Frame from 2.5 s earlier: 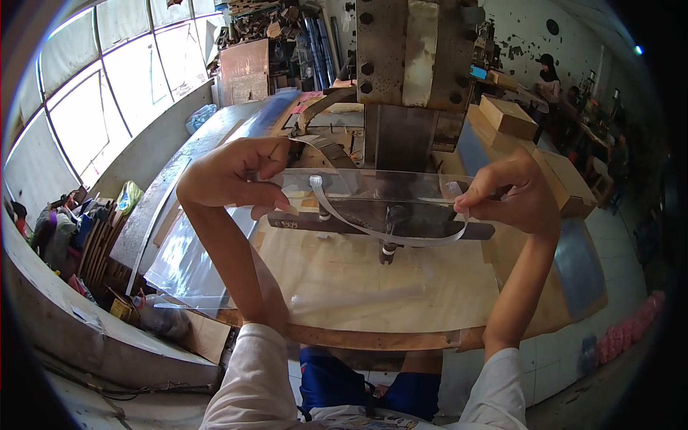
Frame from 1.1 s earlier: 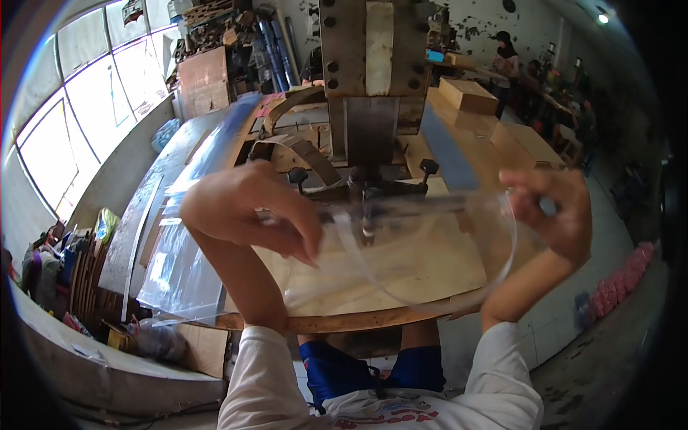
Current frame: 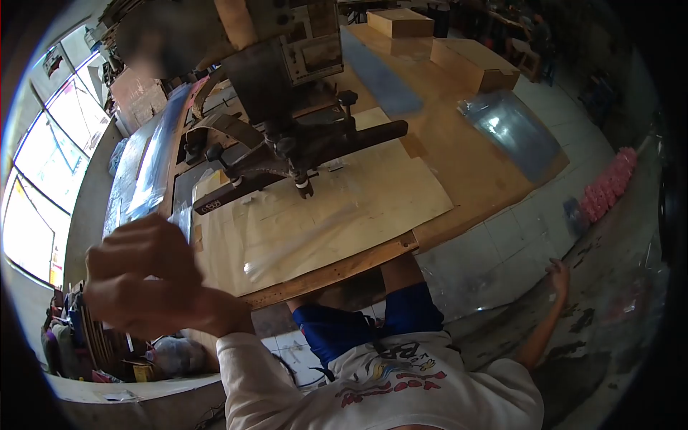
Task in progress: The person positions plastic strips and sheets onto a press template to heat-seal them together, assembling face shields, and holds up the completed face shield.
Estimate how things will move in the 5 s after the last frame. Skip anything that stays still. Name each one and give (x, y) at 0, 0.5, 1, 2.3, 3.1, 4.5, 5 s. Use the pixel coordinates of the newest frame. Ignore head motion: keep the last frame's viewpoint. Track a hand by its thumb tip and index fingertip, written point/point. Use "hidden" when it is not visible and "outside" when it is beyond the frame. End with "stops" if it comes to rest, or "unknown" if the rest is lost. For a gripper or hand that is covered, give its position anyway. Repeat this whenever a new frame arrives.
clear plastic sheet: hidden hidden (168, 265) (208, 256) (277, 238) (293, 222) (293, 213)
left hand: (206, 308)/(205, 288) (138, 272)/(135, 261) (187, 313)/(169, 287) (198, 273)/(204, 252) (276, 246)/(285, 218) (242, 239)/(244, 220) (245, 215)/(244, 196)
right hand: (552, 267)/(551, 258) (551, 280)/(549, 275) (454, 301)/(447, 300) (502, 276)/(500, 272) (434, 212)/(430, 192) (346, 181)/(337, 173) (340, 183)/(335, 166)

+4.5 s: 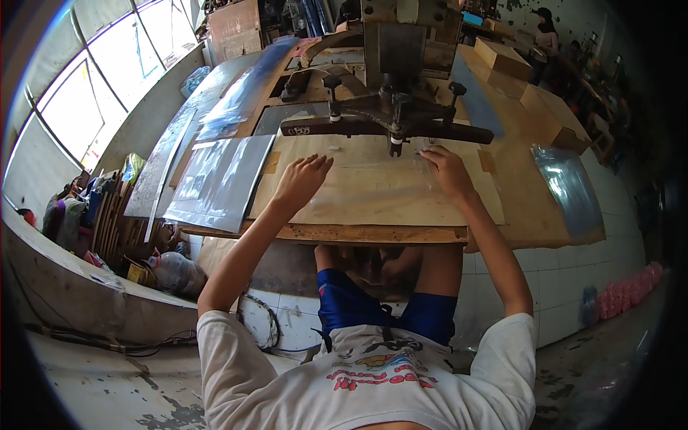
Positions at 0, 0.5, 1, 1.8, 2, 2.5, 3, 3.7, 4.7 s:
left hand: (319, 174)/(327, 158) (328, 156)/(332, 140) (339, 159)/(334, 140) (339, 160)/(331, 142) (338, 161)/(334, 143) (334, 160)/(325, 144) (326, 164)/(325, 143) (327, 168)/(328, 155) (352, 175)/(347, 169)
right hand: (428, 162)/(423, 152) (421, 163)/(421, 148) (419, 165)/(423, 146) (424, 162)/(429, 150) (422, 162)/(427, 150) (424, 161)/(429, 150) (425, 162)/(430, 151) (422, 169)/(424, 164) (413, 181)/(414, 178)

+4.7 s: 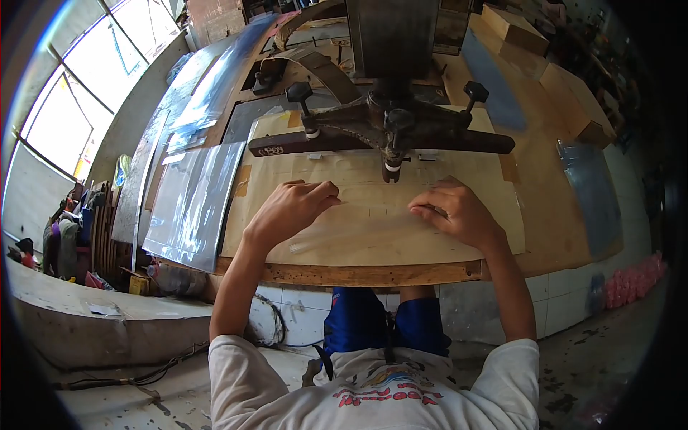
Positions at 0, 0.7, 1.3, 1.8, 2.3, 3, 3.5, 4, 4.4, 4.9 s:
narrow clear plastic strip: (374, 218) (378, 220) (377, 219) (377, 219) (377, 219) (379, 221) (380, 219) (383, 220) (385, 186) (374, 175)
left hand: (335, 205)/(329, 196) (341, 211)/(330, 207) (340, 211)/(326, 208) (340, 212)/(324, 209) (341, 212)/(324, 210) (343, 214)/(324, 212) (343, 211)/(339, 208) (343, 218)/(344, 213) (336, 190)/(348, 180) (330, 191)/(341, 180)
right hand: (415, 214)/(417, 208) (419, 209)/(421, 202) (418, 215)/(419, 207) (419, 215)/(418, 208) (417, 216)/(418, 210) (418, 217)/(419, 211) (420, 215)/(421, 209) (426, 212)/(422, 205) (424, 192)/(421, 187) (416, 186)/(408, 177)

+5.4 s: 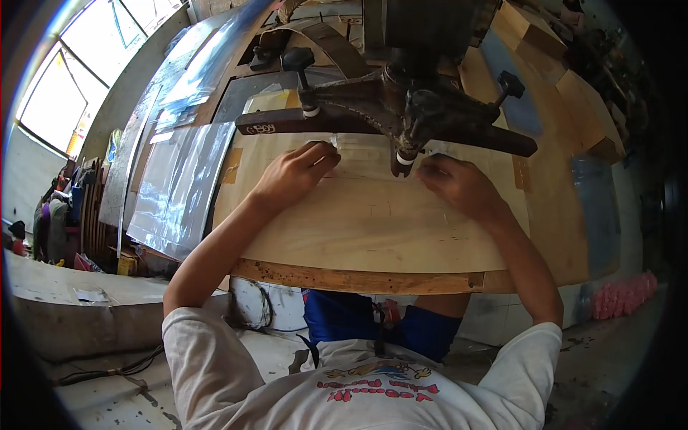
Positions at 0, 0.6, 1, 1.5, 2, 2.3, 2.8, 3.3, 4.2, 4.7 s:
right hand: (426, 184)/(422, 175) (430, 178)/(417, 167) (429, 174)/(420, 161) (430, 177)/(422, 164) (430, 178)/(421, 166) (428, 178)/(422, 166) (430, 177)/(421, 165) (428, 177)/(421, 165) (424, 175)/(421, 165) (427, 207)/(421, 199)

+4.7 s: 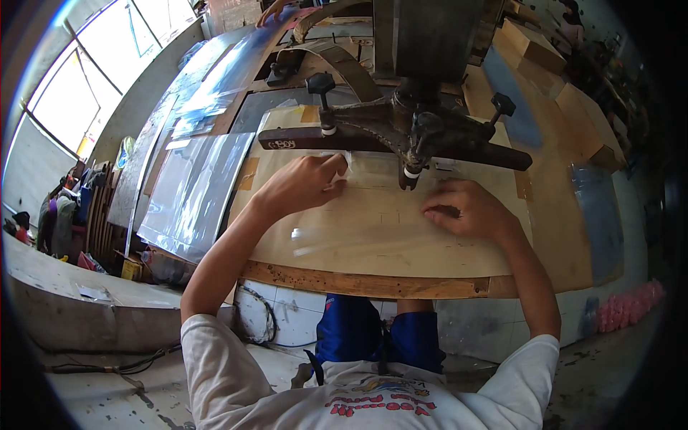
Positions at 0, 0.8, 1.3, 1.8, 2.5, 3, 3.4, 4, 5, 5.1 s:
left hand: (344, 184)/(339, 174) (332, 173)/(344, 157) (332, 172)/(343, 156) (330, 175)/(345, 156) (328, 173)/(345, 154) (327, 173)/(345, 153) (327, 174)/(345, 154) (328, 173)/(344, 155) (342, 207)/(316, 205) (344, 211)/(315, 206)
right hand: (433, 215)/(428, 208) (438, 188)/(430, 164) (435, 187)/(427, 159) (436, 186)/(428, 162) (437, 186)/(428, 163) (436, 186)/(428, 162) (436, 186)/(427, 161) (436, 186)/(428, 161) (429, 237)/(441, 223) (428, 236)/(441, 222)

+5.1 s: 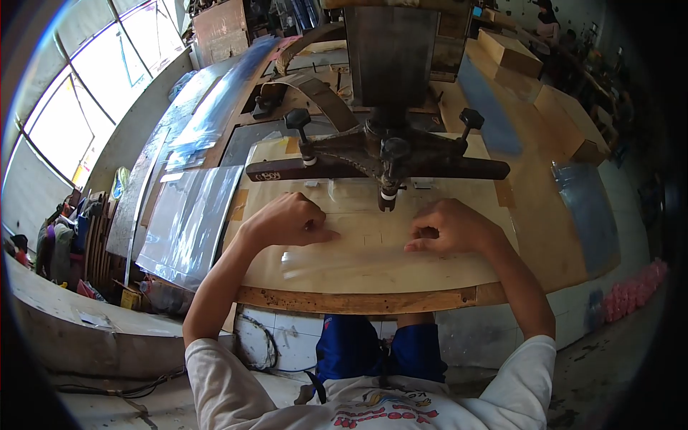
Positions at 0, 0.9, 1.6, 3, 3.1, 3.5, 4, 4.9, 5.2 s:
left hand: (329, 236)/(302, 233) (335, 253)/(298, 241) (335, 253)/(298, 241) (336, 253)/(298, 237) (335, 252)/(297, 237) (337, 253)/(299, 236) (337, 253)/(299, 237) (339, 252)/(300, 237) (334, 245)/(300, 233)
right hand: (410, 253)/(422, 238) (412, 251)/(431, 242) (414, 248)/(431, 241) (414, 250)/(430, 241) (414, 250)/(429, 241) (414, 249)/(431, 242) (415, 248)/(429, 242) (414, 246)/(432, 238) (414, 236)/(427, 231)

